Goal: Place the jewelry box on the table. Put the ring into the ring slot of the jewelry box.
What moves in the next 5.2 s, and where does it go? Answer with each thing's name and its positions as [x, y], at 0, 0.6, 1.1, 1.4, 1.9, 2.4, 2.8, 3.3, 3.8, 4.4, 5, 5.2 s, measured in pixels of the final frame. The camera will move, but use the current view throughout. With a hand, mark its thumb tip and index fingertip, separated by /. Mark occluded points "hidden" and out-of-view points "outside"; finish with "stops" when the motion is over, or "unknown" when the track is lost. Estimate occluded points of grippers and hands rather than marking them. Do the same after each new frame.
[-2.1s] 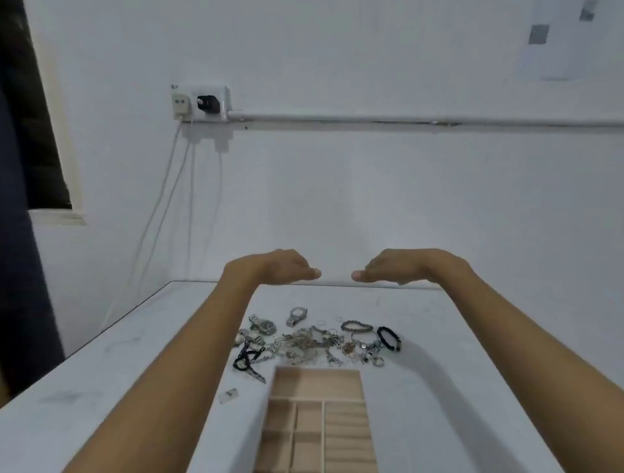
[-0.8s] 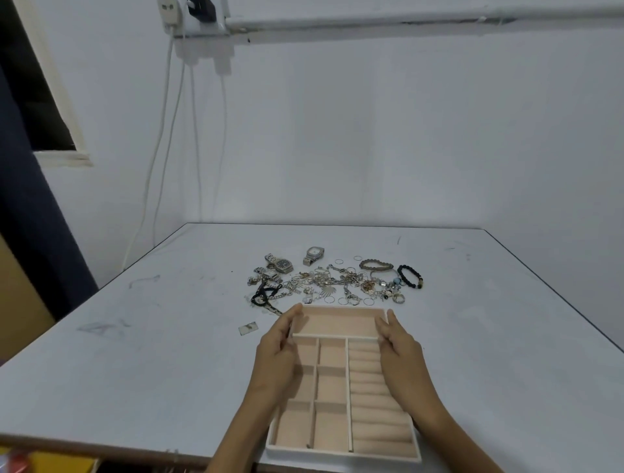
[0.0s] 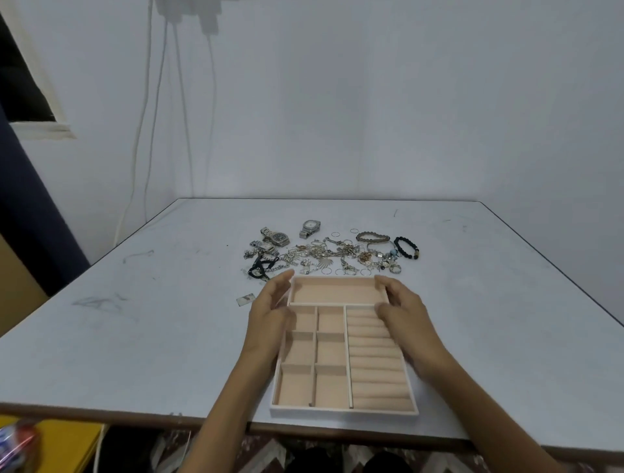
thin metal ring: hidden hidden [333, 265] [349, 286] [357, 310] [357, 311] [352, 296] [337, 285] stops
thin metal ring: hidden hidden hidden hidden hidden hidden hidden hidden hidden [375, 269] [376, 314] [376, 315]
left hand: [286, 308]/[295, 270] [344, 266]/[343, 261] [335, 257]/[332, 257] [351, 280]/[349, 278] [362, 303]/[360, 301] [364, 305]/[360, 306] [354, 289]/[354, 288] [339, 278]/[337, 279] [337, 278]/[335, 280] [339, 283]/[339, 281] stops
right hand: [379, 303]/[371, 274] [363, 272]/[361, 264] [373, 271]/[372, 272] [372, 264]/[369, 265] [379, 271]/[376, 270] [377, 265]/[372, 264] [379, 271]/[379, 268] [378, 267]/[373, 265] [376, 272]/[366, 266] [379, 264]/[377, 262] [373, 313]/[376, 308] [372, 313]/[375, 309]

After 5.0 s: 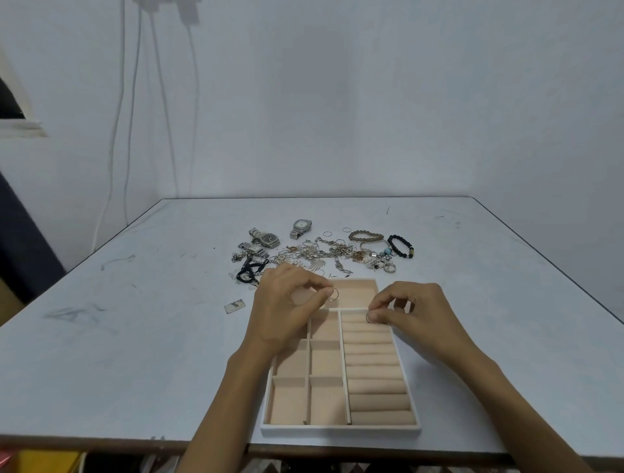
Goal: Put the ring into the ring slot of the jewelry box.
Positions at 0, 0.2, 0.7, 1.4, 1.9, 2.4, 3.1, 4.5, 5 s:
thin metal ring: [332, 294] [332, 294] [332, 296] [339, 306] [352, 317] stops
thin metal ring: hidden hidden hidden hidden hidden hidden hidden [316, 263] [311, 250]
left hand: [333, 288]/[331, 287] [331, 288]/[330, 286] [331, 289]/[329, 288] [340, 298]/[340, 296] [361, 314]/[356, 313] [356, 306]/[356, 303] [359, 308]/[360, 306] [318, 269]/[313, 263] [315, 254]/[308, 251]
right hand: [369, 318]/[372, 313] [368, 317]/[371, 314] [372, 325]/[378, 323] [402, 333]/[389, 308] [401, 330]/[389, 301] [401, 331]/[390, 302] [400, 330]/[390, 302] [360, 234]/[358, 233] [349, 232]/[341, 235]

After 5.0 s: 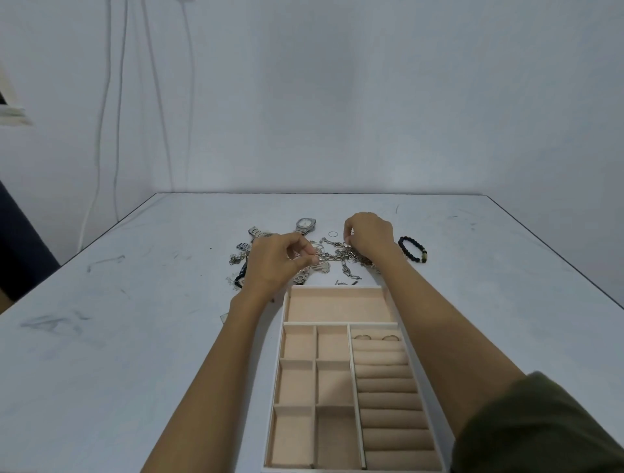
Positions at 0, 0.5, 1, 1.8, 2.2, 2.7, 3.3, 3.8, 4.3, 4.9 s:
thin metal ring: [317, 255] [314, 253] [323, 266] [311, 285] [315, 286] [318, 291] [337, 307] [369, 345] [365, 348] hidden
thin metal ring: [348, 237] [366, 220] [398, 298] [391, 346] [391, 349] stops
left hand: [321, 259]/[313, 255] [316, 251]/[312, 250] [318, 272]/[319, 264] [307, 282]/[308, 278] [310, 286]/[311, 282] [314, 290]/[316, 285] [334, 304]/[337, 297] [377, 344]/[374, 336] [367, 344]/[374, 343] [366, 341]/[393, 337]
right hand: [357, 233]/[348, 235] [372, 219]/[366, 217] [404, 295]/[399, 293] [395, 336]/[388, 341] [396, 343]/[387, 349] [399, 342]/[386, 346] [430, 356]/[419, 322] stops

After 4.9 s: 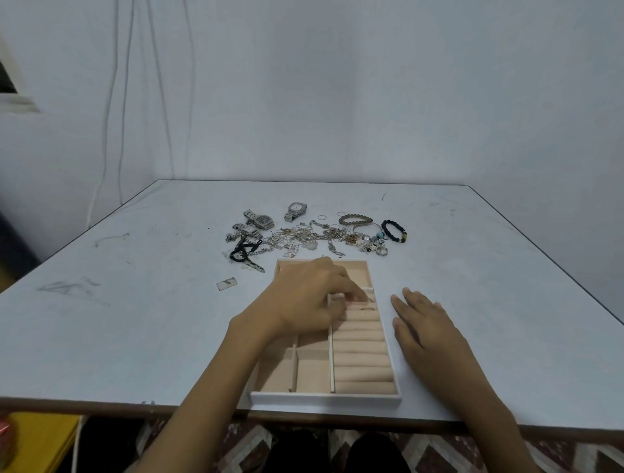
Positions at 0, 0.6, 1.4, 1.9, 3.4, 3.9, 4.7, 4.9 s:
thin metal ring: hidden hidden hidden hidden [370, 304] [367, 316] stops
left hand: [342, 299]/[366, 297] [346, 305]/[369, 305] [322, 214]/[332, 213] [329, 220]/[336, 220] [318, 264]/[314, 260] [318, 266]/[317, 263] stops
right hand: [397, 313]/[391, 286] [397, 314]/[391, 285] [356, 226]/[354, 229] [358, 224]/[347, 226] [374, 307]/[376, 307] [372, 313]/[374, 317] [368, 315]/[362, 321] [370, 312]/[364, 319]

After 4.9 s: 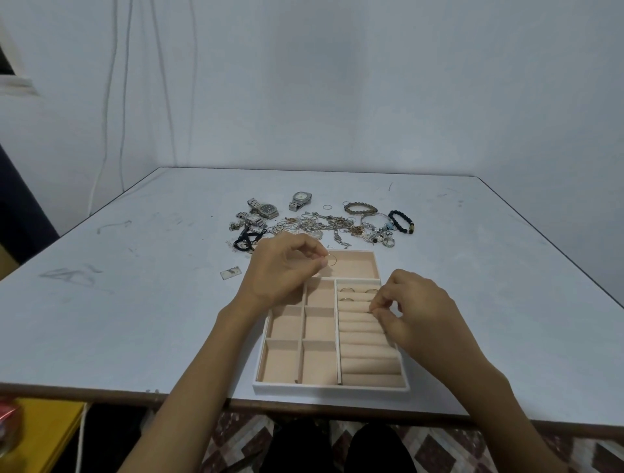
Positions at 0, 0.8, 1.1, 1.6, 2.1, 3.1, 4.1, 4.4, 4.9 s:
thin metal ring: [331, 260] [339, 270] [354, 295] [351, 310] stops
left hand: [325, 259]/[326, 253] [332, 269]/[333, 261] [356, 293]/[352, 283] [353, 305]/[357, 301] [351, 307]/[358, 307] [335, 224]/[342, 225] [335, 227]/[334, 222] [336, 234]/[330, 226] [319, 221]/[319, 223]
right hand: [378, 303]/[372, 311] [406, 307]/[396, 288] [405, 309]/[398, 280] [404, 310]/[398, 280] [408, 316]/[397, 283] [379, 225]/[372, 225] [359, 215]/[357, 212] [362, 217]/[361, 217] [364, 225]/[365, 223]

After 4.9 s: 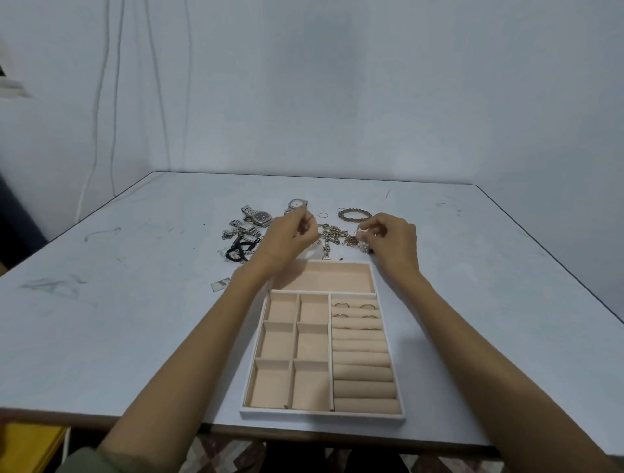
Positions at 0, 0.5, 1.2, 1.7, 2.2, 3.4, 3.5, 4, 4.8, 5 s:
thin metal ring: [318, 233] [316, 257] [319, 274] [319, 276] [320, 278] [347, 336] stops
thin metal ring: [360, 234] [364, 284] [371, 337] stops
left hand: [314, 231]/[314, 233] [309, 260]/[315, 255] [314, 272]/[321, 267] [313, 273]/[320, 268] [314, 276]/[320, 271] [352, 334]/[358, 335] [353, 332]/[361, 332] [355, 333]/[356, 330] [298, 254]/[301, 250] [275, 247]/[280, 243]
right hand: [360, 235]/[361, 233] [366, 284]/[369, 280] [371, 333]/[370, 334] [378, 323]/[384, 322] [370, 323]/[379, 324] [394, 327]/[387, 291] [394, 327]/[387, 291] [392, 327]/[386, 292] [391, 312]/[384, 297] [380, 270]/[376, 271]

